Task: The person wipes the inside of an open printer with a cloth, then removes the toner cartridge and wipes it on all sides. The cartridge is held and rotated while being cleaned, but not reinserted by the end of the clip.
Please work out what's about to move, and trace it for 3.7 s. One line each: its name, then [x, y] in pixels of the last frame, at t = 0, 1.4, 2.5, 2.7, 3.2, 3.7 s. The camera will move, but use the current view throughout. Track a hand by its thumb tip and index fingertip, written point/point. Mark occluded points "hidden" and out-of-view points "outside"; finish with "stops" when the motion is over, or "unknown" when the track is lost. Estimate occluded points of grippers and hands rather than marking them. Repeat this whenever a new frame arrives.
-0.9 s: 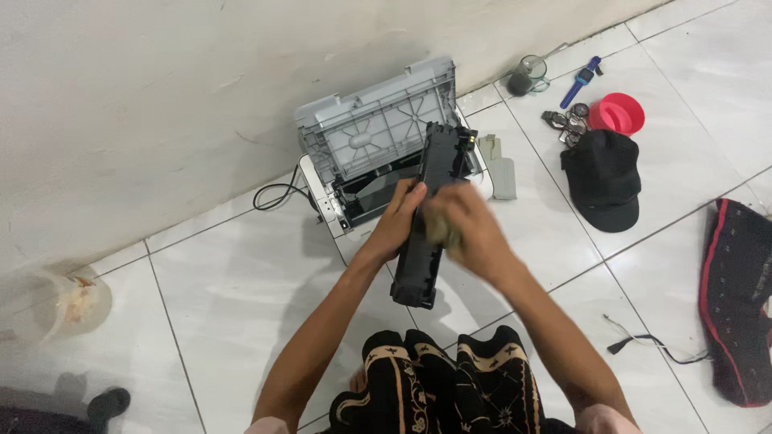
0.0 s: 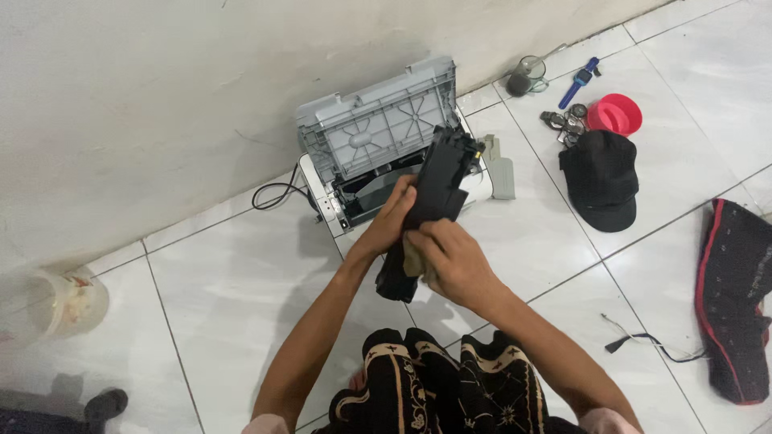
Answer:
black toner cartridge: [429, 213] [445, 212] stops
olive green cloth: [417, 257] [489, 251] [494, 262] [497, 259] [494, 262] [490, 255]
left hand: [411, 190]/[426, 182] [431, 251]/[428, 188] [437, 248]/[432, 185] stops
right hand: [428, 254]/[415, 230] [466, 239]/[481, 222] [482, 253]/[487, 230] [483, 251]/[488, 229] [480, 249]/[484, 228] [478, 244]/[485, 224]

